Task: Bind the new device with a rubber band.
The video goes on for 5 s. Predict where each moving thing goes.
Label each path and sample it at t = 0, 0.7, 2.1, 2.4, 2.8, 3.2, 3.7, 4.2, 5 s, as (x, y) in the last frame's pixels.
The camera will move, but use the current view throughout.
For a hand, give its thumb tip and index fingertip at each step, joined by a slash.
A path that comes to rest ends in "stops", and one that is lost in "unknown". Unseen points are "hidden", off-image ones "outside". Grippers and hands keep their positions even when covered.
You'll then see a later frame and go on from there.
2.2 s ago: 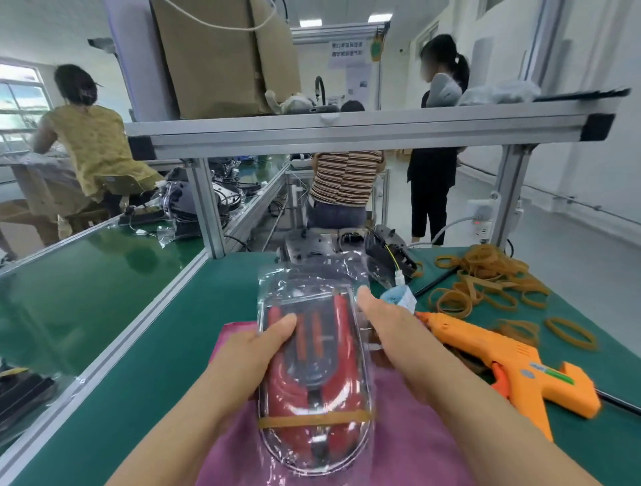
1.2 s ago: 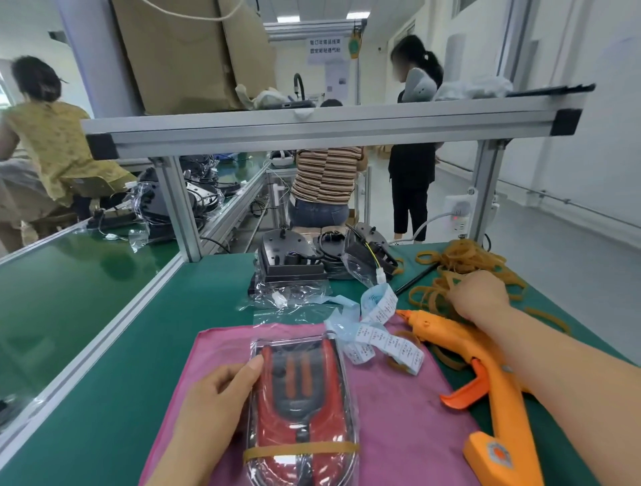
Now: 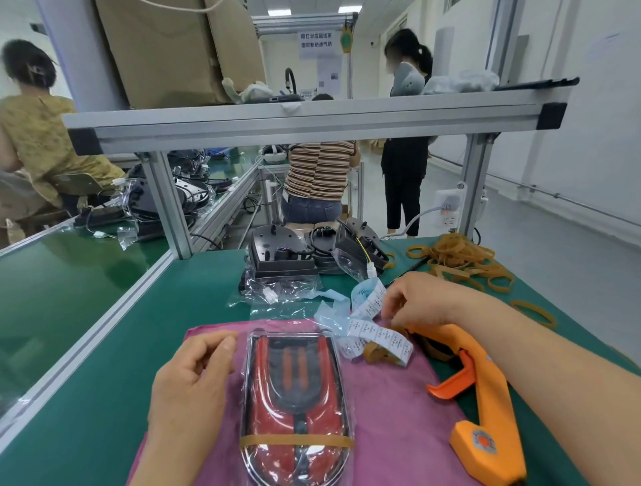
red and black tail light in plastic wrap: (295, 406) (295, 406) (278, 391) (279, 374) (276, 380) (282, 393) (273, 394) (279, 391) (274, 377)
tan rubber band: hidden (316, 324) (205, 344) (173, 334) (218, 331) (224, 315) (214, 331) (254, 309) (286, 318)
left hand: (232, 341)/(243, 341) (276, 285)/(302, 291) (241, 327)/(243, 351) (198, 330)/(217, 265) (252, 347)/(245, 269) (267, 349)/(263, 291) (260, 367)/(269, 316) (285, 362)/(284, 286) (268, 379)/(275, 295)
right hand: (391, 325)/(383, 321) (306, 291)/(306, 294) (291, 344)/(292, 333) (292, 337)/(286, 328) (293, 348)/(293, 310) (188, 338)/(221, 334) (193, 355)/(182, 319) (227, 350)/(230, 279) (322, 271)/(314, 229)

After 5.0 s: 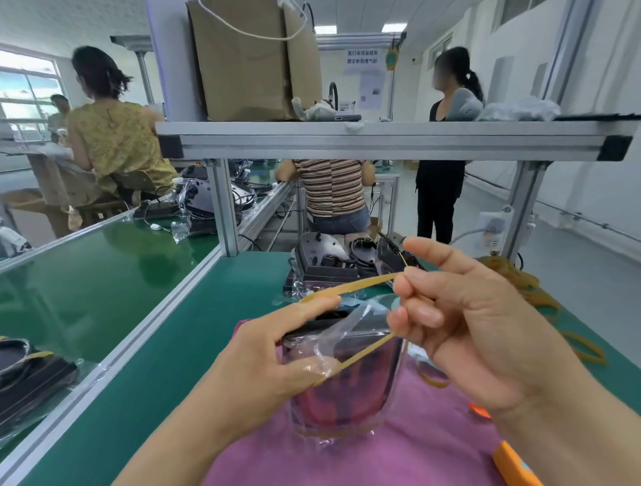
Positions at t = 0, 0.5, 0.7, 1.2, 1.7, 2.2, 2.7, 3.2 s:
red and black tail light in plastic wrap: (344, 371) (344, 373) (357, 374) (353, 357) (360, 354) (354, 320) (330, 378) (329, 401)
tan rubber band: (359, 319) (367, 344) (386, 374) (366, 346) (369, 344) (357, 352) (346, 361) (344, 401)
left hand: (337, 372)/(345, 298) (331, 379)/(340, 309) (343, 380)/(358, 310) (337, 349)/(338, 294) (337, 363)/(329, 304) (325, 360)/(330, 293) (315, 413)/(328, 384) (316, 465)/(315, 452)
right hand: (405, 281)/(394, 243) (400, 322)/(406, 297) (409, 351)/(404, 322) (403, 305)/(415, 331) (383, 311)/(380, 304) (381, 281)/(369, 314) (359, 380)/(350, 353) (362, 415)/(366, 386)

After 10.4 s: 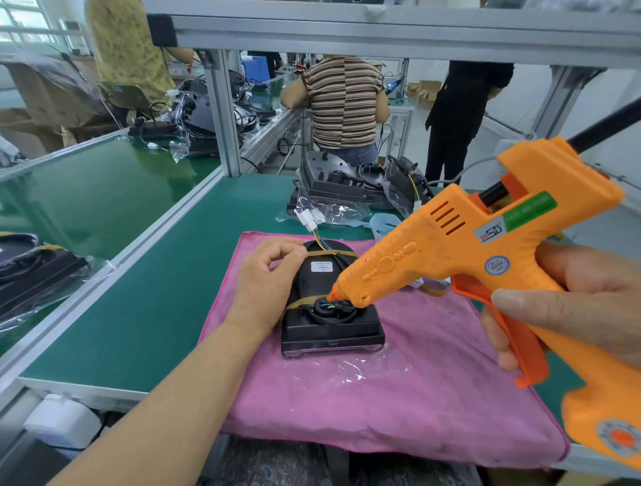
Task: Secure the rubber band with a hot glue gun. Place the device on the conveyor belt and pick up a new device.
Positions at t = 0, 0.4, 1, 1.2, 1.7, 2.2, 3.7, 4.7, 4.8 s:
red and black tail light in plastic wrap: (329, 299) (329, 298) (330, 301) (330, 301) (330, 301) (328, 300) outside (33, 229) (33, 229)
tan rubber band: (309, 301) (309, 301) (309, 301) (309, 301) (309, 301) (321, 294) hidden hidden hidden
orange hot glue gun: hidden hidden (542, 282) (517, 290) (508, 291) stops
left hand: (301, 252)/(307, 259) (301, 252)/(307, 260) (304, 254)/(311, 259) (304, 255)/(312, 261) (304, 255)/(310, 261) (297, 262)/(306, 272) outside (109, 151)/(133, 156) (177, 146)/(195, 152)

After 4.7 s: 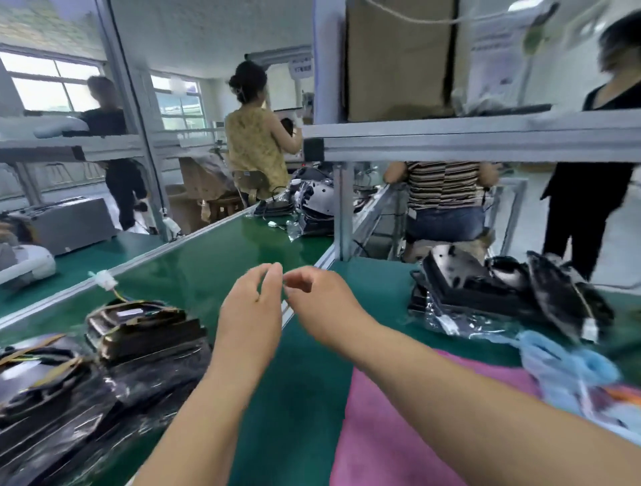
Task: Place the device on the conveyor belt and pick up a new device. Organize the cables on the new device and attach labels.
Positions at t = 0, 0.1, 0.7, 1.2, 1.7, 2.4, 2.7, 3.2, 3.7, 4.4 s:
black device with cable and white plug: (466, 286) (466, 286) (471, 278) (465, 264) (489, 365) (510, 465) (516, 475) (514, 461) (498, 459) (479, 453)
left hand: (274, 266)/(291, 270) (329, 260)/(345, 266) (459, 253)/(414, 259) (451, 263)/(434, 263) (445, 360)/(468, 352) (459, 431)/(454, 413) (511, 335)/(489, 366) (530, 266)/(536, 275) (417, 300)/(424, 305) (470, 361)/(459, 383)
right hand: (286, 288)/(277, 279) (335, 282)/(322, 271) (496, 276)/(506, 281) (496, 271)/(493, 262) (511, 406)/(514, 336) (550, 485)/(537, 458) (547, 388)/(557, 344) (528, 393)/(525, 329) (499, 395)/(508, 416) (501, 396)/(504, 383)

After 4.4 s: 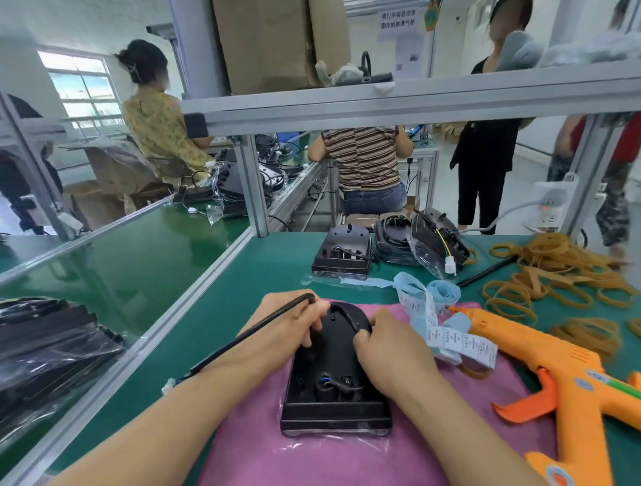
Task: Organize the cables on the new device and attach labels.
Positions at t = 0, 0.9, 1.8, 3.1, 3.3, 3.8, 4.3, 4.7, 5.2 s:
black device with cable and white plug: (335, 371) (339, 367) (338, 393) (349, 380) (348, 381) (341, 380) (344, 373) stops
blue strip of white labels: (441, 321) (441, 321) (441, 321) (441, 321) (441, 321) (441, 321) (443, 328) (448, 315) (450, 312)
left hand: (327, 299)/(322, 320) (332, 415)/(315, 421) (377, 334)/(386, 334) (346, 326)/(354, 313) (359, 326)/(358, 319) (368, 342)/(367, 336) (418, 319)/(430, 318) (441, 294)/(439, 297) (442, 287)/(444, 268)
right hand: (364, 326)/(372, 316) (365, 329)/(364, 326) (391, 370)/(383, 380) (362, 345)/(366, 361) (371, 347)/(380, 371) (357, 354)/(393, 370) (461, 345)/(473, 374) (457, 299)/(452, 318) (457, 282)/(448, 287)

